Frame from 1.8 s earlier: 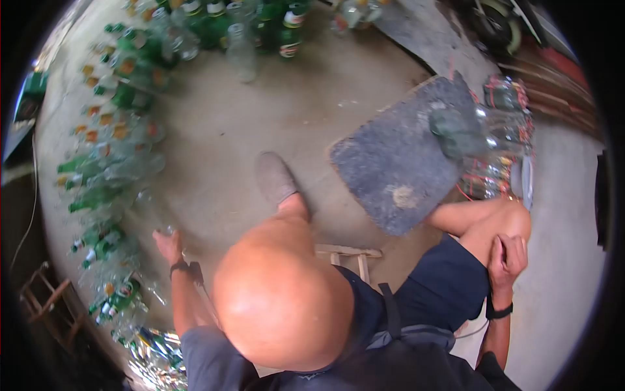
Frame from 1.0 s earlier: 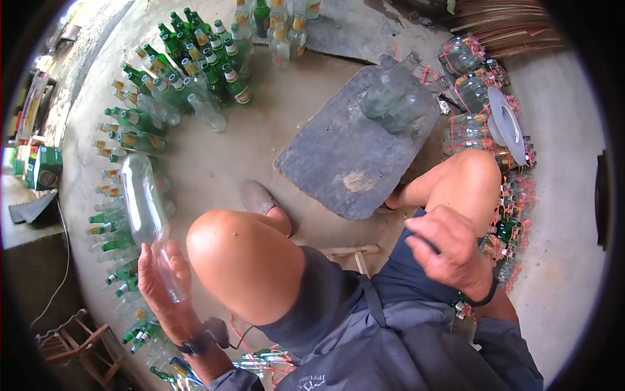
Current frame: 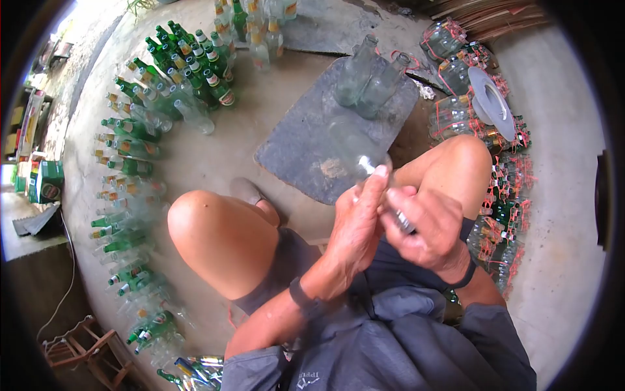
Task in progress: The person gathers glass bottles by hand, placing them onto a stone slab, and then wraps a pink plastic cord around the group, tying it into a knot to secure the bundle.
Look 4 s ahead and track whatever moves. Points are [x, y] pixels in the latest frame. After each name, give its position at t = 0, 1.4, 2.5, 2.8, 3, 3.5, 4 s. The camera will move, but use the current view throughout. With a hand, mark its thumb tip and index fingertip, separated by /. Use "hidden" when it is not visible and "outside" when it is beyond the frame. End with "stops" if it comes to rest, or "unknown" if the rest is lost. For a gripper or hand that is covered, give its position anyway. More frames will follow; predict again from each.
clear unlabelled glass bottle: [364, 164] [405, 105] [403, 104] [405, 104] [403, 108] [404, 107] [408, 103]
clear unlabelled glass bottle: hidden hidden hidden hidden [129, 227] [129, 227] [143, 216]
right hand: [394, 212]/[396, 190] [429, 93]/[432, 90] [420, 85]/[426, 89] [424, 82]/[427, 84] [425, 83]/[427, 85] [425, 93]/[427, 92] [470, 120]/[472, 108]

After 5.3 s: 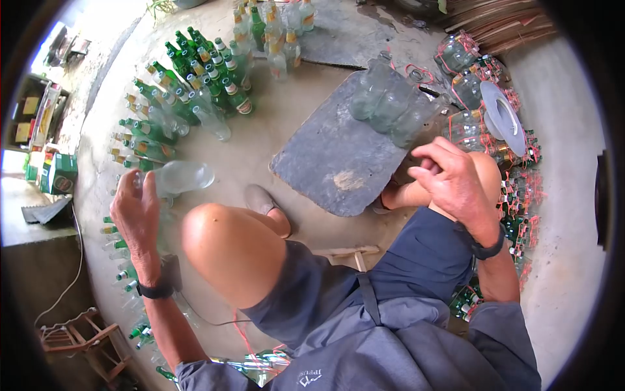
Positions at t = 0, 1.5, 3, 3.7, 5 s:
clear unlabelled glass bottle: [178, 178] [354, 113] [352, 107] [358, 100] [359, 99]
left hand: [147, 173]/[137, 172] [307, 81]/[293, 71] [314, 93]/[304, 86] [346, 110]/[333, 78] [372, 100]/[360, 72]
right hand: [418, 170]/[421, 154] [356, 102]/[368, 94] [352, 97]/[367, 84] [396, 142]/[416, 137] [390, 138]/[409, 131]

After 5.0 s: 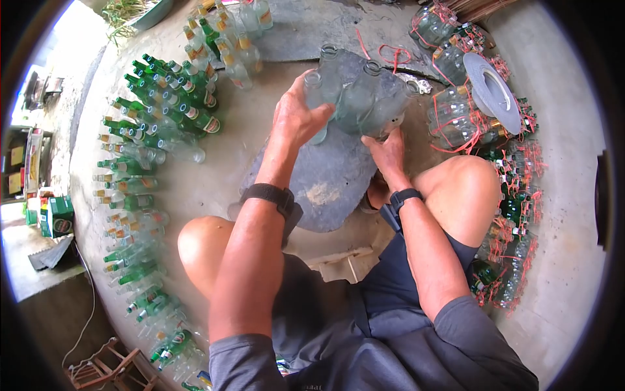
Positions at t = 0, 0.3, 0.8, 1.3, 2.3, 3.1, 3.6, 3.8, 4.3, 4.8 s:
clear bottle with orange labels: hidden hidden hidden hidden [111, 276] [139, 229] [144, 226] [148, 231] [149, 229] [247, 229]
left hand: [330, 107]/[313, 74] [331, 106]/[317, 78] [325, 106]/[314, 89] [323, 106]/[310, 89] [178, 161]/[160, 123] [128, 235]/[117, 229] [137, 229]/[134, 228] [144, 231]/[140, 231] [126, 234]/[120, 231] [223, 216]/[206, 200]
right hand: [364, 138]/[385, 125] [363, 138]/[385, 124] [363, 139]/[385, 124] [362, 140]/[384, 124] [319, 186]/[325, 181] [344, 237]/[348, 231] [340, 241]/[344, 234] [336, 245]/[339, 237] [304, 248]/[303, 233] [261, 242]/[249, 195]

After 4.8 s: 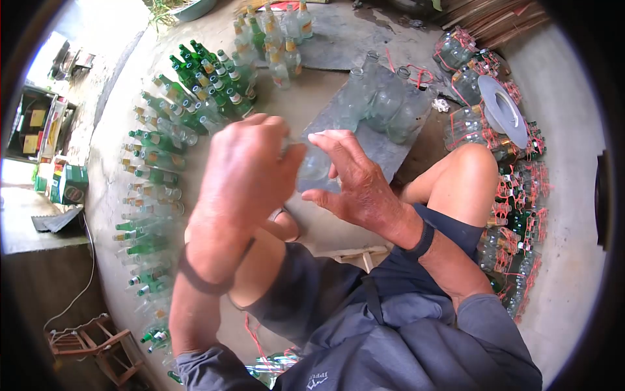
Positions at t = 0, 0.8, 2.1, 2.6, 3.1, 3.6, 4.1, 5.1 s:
clear bottle with orange labels: [311, 164] [379, 124] [378, 118] stops
clear bottle with blue and white labels: hidden hidden [133, 223] [149, 213] [156, 208] [162, 209] [172, 194] [306, 179]
left hand: [296, 147]/[283, 134] [323, 123]/[313, 111] [292, 128]/[284, 117] [147, 183]/[150, 177] [146, 212]/[136, 204] [155, 209]/[150, 209] [157, 194]/[151, 189] [362, 175]/[353, 165]
right hand: [314, 187]/[317, 139] [377, 120]/[388, 113] [381, 120]/[390, 105] [394, 169]/[398, 152] [389, 201]/[390, 189] [383, 209]/[383, 197] [365, 205]/[364, 192] [353, 180]/[356, 162]

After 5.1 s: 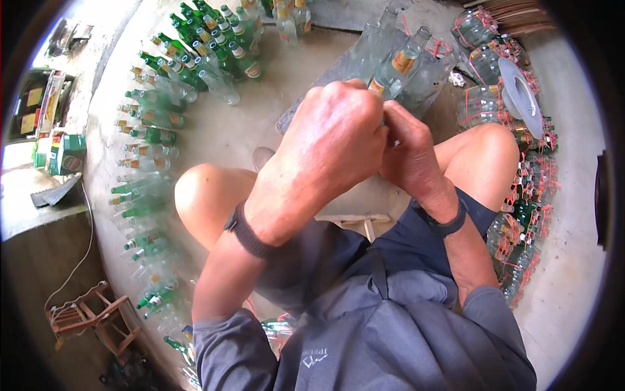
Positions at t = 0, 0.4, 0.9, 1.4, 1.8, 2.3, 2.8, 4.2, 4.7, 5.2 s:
clear bottle with blue and white labels: [318, 131] [408, 133] [421, 125] [417, 119] [417, 116] [421, 116] [421, 113] [418, 98] stops
left hand: [376, 130]/[365, 118] [351, 83]/[345, 82] [332, 89]/[327, 86] [336, 94]/[329, 89] [339, 99]/[333, 93] [336, 100]/[327, 91] [338, 101]/[331, 91] [339, 105]/[335, 101] [306, 98]/[301, 89] [139, 166]/[138, 163]
right hand: [364, 137]/[369, 116] [417, 131]/[423, 116] [434, 122]/[437, 107] [436, 118]/[429, 102] [434, 106]/[439, 96] [442, 99]/[450, 96] [445, 100]/[449, 90] [444, 86]/[441, 66] [452, 86]/[442, 57] [488, 127]/[484, 112]

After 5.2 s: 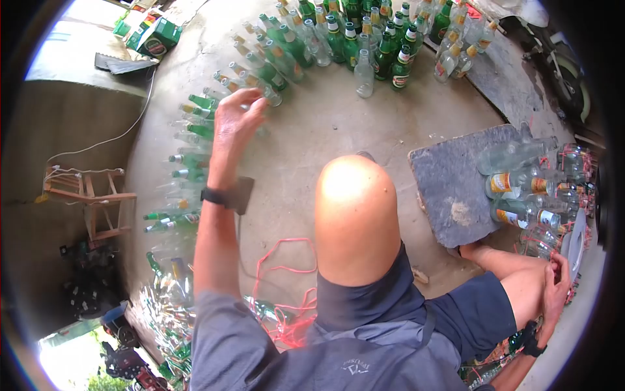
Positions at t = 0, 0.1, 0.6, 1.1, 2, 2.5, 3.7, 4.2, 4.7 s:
clear unlabelled glass bottle: [244, 125] [244, 125] [243, 118] [263, 121] [536, 185] [536, 196] [517, 175] [509, 176] [509, 172]
left hand: [263, 98]/[260, 93] [250, 107]/[247, 98] [229, 118]/[219, 110] [248, 118]/[238, 119] [501, 129]/[487, 111] [523, 162]/[512, 150] [524, 170]/[511, 154] [513, 172]/[508, 151] [499, 126]/[496, 108]
right hand: [550, 269]/[555, 256] [551, 272]/[555, 260] [548, 268]/[552, 258] [545, 268]/[549, 257] [538, 279]/[547, 275] [537, 285]/[547, 282] [534, 282]/[542, 278] stops

